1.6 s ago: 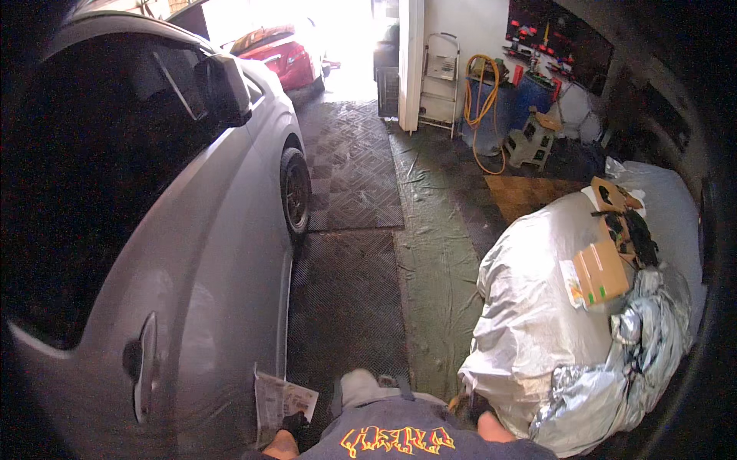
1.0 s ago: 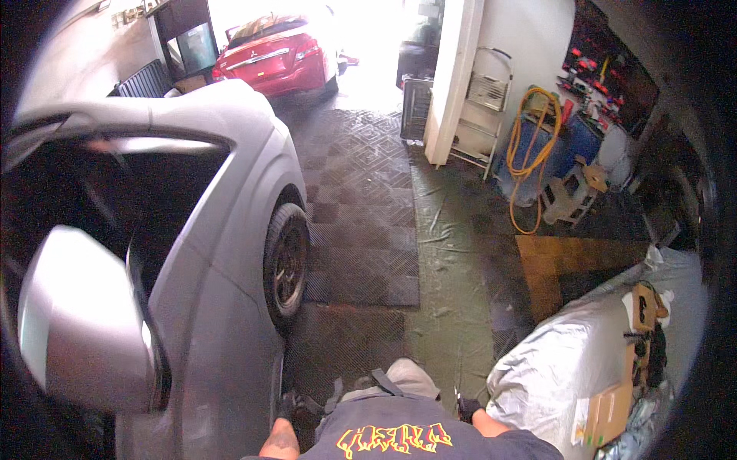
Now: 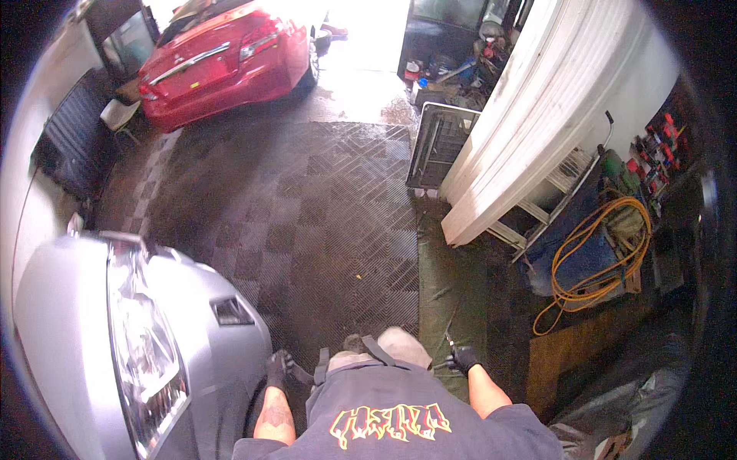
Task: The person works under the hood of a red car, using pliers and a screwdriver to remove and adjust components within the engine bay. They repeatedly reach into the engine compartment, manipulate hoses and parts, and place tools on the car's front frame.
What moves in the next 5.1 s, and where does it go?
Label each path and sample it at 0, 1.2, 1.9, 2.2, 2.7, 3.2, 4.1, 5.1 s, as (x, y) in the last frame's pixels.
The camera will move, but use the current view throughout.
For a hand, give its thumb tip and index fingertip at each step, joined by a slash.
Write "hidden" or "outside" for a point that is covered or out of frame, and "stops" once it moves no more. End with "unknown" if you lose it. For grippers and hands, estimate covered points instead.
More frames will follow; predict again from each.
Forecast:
orange-handled pliers: (450, 344) (454, 122) (413, 47) (398, 32) outside outside outside outside
left hand: (279, 353)/(283, 355) (292, 102)/(293, 105) (326, 73)/(329, 73) (333, 36)/(333, 38) (339, 36)/(340, 39) (349, 17)/(349, 18) (359, 15)/(360, 14) (346, 0)/(348, 1)
right hand: (447, 343)/(443, 351) (446, 119)/(449, 126) (414, 44)/(416, 50) (398, 32)/(398, 35) outside/(384, 3) outside outside outside

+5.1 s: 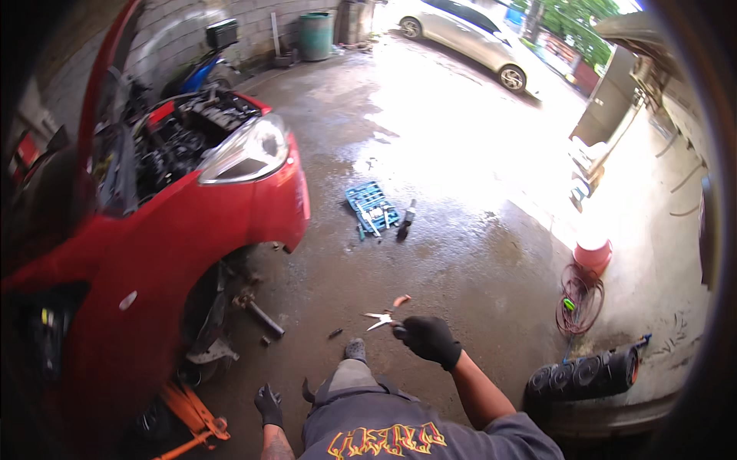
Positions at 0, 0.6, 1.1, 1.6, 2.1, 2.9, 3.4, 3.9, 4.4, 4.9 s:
orange-handled pliers: (390, 317) (389, 194) (355, 125) (306, 88) (263, 74) (190, 102) (169, 152) stops
left hand: (264, 382)/(268, 386) (389, 191)/(393, 193) (349, 120)/(343, 117) (253, 117)/(243, 117) (235, 139)/(232, 141) (218, 130)/(211, 134) (189, 155)/(188, 163) stops
right hand: (401, 333)/(403, 335) (410, 200)/(408, 188) (363, 134)/(355, 130) (303, 91)/(298, 93) (263, 67)/(255, 79) (187, 101)/(181, 106) (171, 151)/(164, 156) (171, 150)/(161, 155) (171, 151)/(157, 155) (168, 156)/(160, 157)

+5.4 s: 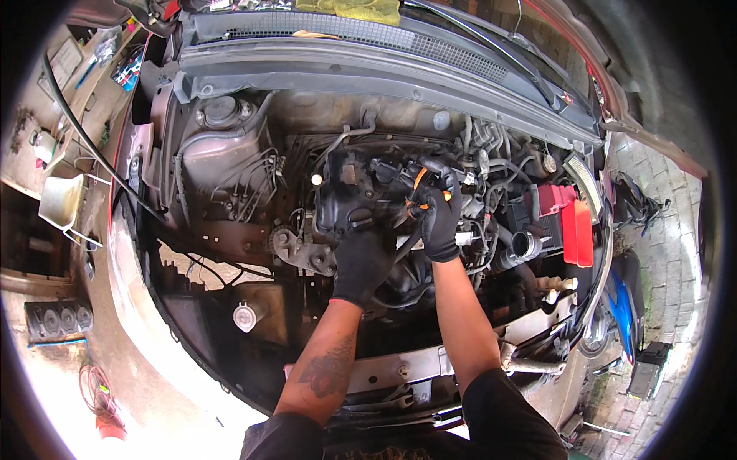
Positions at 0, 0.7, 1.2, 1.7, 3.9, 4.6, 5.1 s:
orange-handled pliers: (421, 193) (411, 188) (410, 196) (432, 192) (453, 207) (540, 209) (483, 195)
left hand: (393, 235)/(385, 238) (394, 233)/(386, 233) (393, 229)/(393, 219) (389, 222)/(384, 230) (451, 240)/(449, 248) (464, 280)/(458, 277) (423, 230)/(408, 226)
right hand: (425, 189)/(430, 168) (407, 188)/(416, 160) (406, 191)/(409, 168) (445, 175)/(453, 144) (463, 197)/(461, 179) (532, 207)/(542, 189) (493, 192)/(487, 169)

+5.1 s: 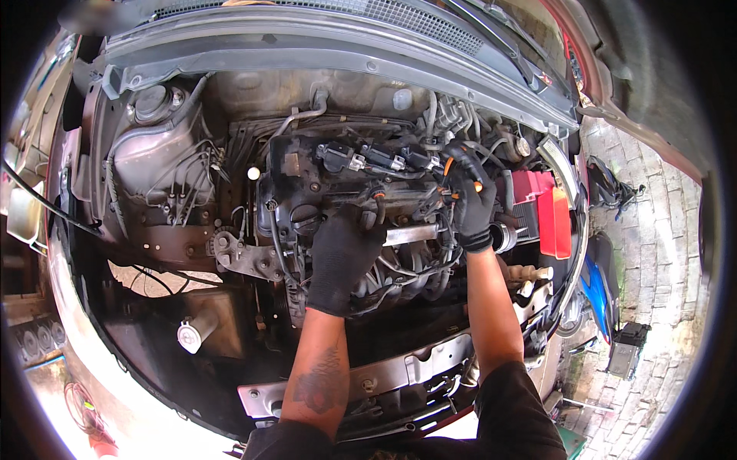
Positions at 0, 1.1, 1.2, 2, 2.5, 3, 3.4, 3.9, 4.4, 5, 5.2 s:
orange-handled pliers: (450, 183) (446, 175) (441, 174) (449, 171) (447, 178) (457, 177) (483, 142) (261, 265) hidden hidden hidden
black wiring harness with connectors: (368, 308) (368, 308) (368, 308) (368, 308) (368, 308) (368, 308) (422, 276) (386, 292) (377, 300) (364, 314) (367, 323)
left hand: (381, 226)/(364, 220) (421, 212)/(400, 178) (446, 194)/(419, 154) (482, 186)/(459, 135) (474, 166)/(452, 142) (469, 170)/(459, 154) (496, 136)/(486, 126) (279, 215)/(284, 195) (298, 237)/(304, 249) (319, 246)/(317, 250) (316, 243)/(315, 243)
right hand: (462, 179)/(456, 153) (447, 176)/(440, 162) (442, 174)/(435, 160) (426, 217)/(425, 194) (434, 206)/(438, 177) (420, 220)/(413, 210) (456, 212)/(449, 201) (417, 220)/(418, 211) (439, 204)/(437, 196) (408, 280)/(413, 280) (432, 341)/(426, 326)

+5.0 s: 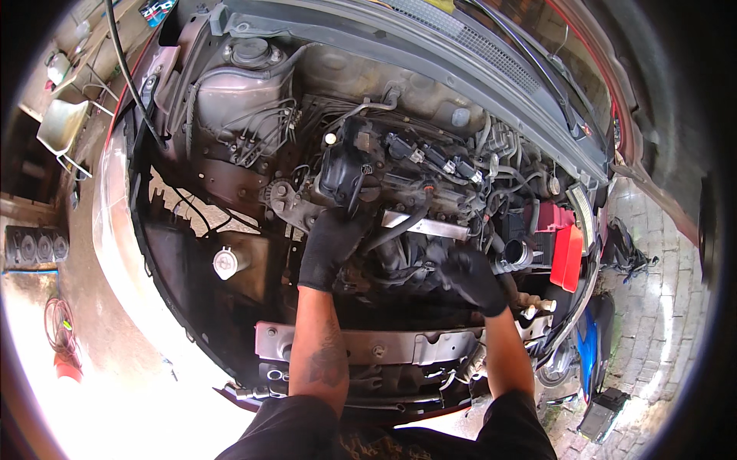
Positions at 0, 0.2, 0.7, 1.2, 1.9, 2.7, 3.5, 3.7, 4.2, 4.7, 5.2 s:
orange-handled pliers: hidden hidden hidden (318, 247) (336, 264) (340, 266) (379, 333) (345, 332) (305, 290) (307, 259) (314, 268)
black wiring harness with connectors: (397, 278) (395, 287) (376, 264) (363, 268) (357, 252) (360, 256) (404, 278) stops
left hand: (366, 218)/(360, 223) (366, 214)/(362, 215) (334, 242)/(346, 224) (327, 249)/(336, 228) (344, 256)/(350, 246) (338, 259)/(342, 242) (382, 296)/(386, 267) (331, 318)/(341, 292) (302, 255)/(315, 248) (312, 291)/(329, 247) (307, 266)/(316, 231)
right hand: (435, 267)/(438, 270) (439, 331)/(437, 316) (378, 297)/(383, 263) (373, 263)/(369, 235) (362, 266)/(360, 251) (367, 261)/(366, 246) (387, 288)/(358, 282) (352, 306)/(341, 301) (310, 271)/(306, 267) (305, 255)/(303, 241) (310, 264)/(303, 252)

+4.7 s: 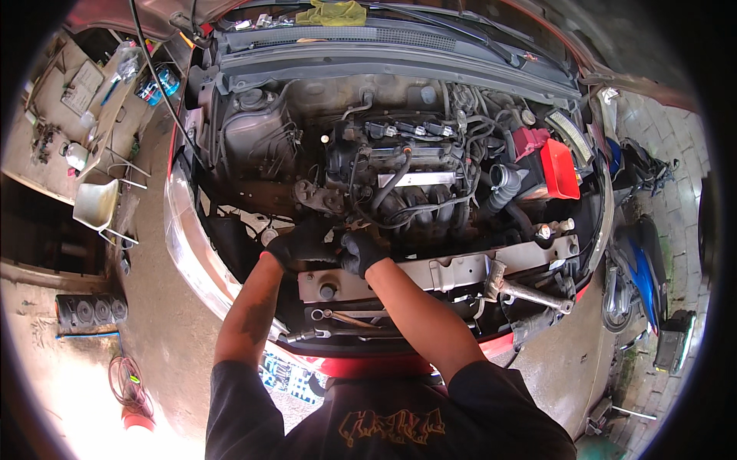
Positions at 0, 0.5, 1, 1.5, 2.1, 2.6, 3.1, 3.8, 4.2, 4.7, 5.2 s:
orange-handled pliers: (336, 239) (342, 242) (327, 243) (313, 245) hidden hidden (312, 242) (311, 242) (339, 238) (382, 317) (370, 318)
black wiring harness with connectors: (397, 219) (397, 219) (397, 219) (397, 219) (397, 219) (397, 219) (417, 209) (398, 191) (383, 179) stops
left hand: (339, 252)/(345, 217) (336, 242)/(335, 211) (338, 255)/(339, 239) (318, 256)/(318, 256) (320, 272)/(321, 261) (320, 259)/(317, 232) (325, 261)/(323, 241) (325, 262)/(323, 238) (344, 260)/(334, 238) (375, 324)/(374, 305) (357, 230)/(356, 218)
right hand: (334, 236)/(330, 226) (337, 239)/(330, 232) (324, 233)/(313, 217) (323, 242)/(309, 225) (310, 244)/(311, 224) (316, 243)/(314, 206) (368, 232)/(365, 214) (395, 198)/(391, 191) (378, 194)/(378, 174) (394, 178)/(384, 181) (394, 183)/(388, 179)

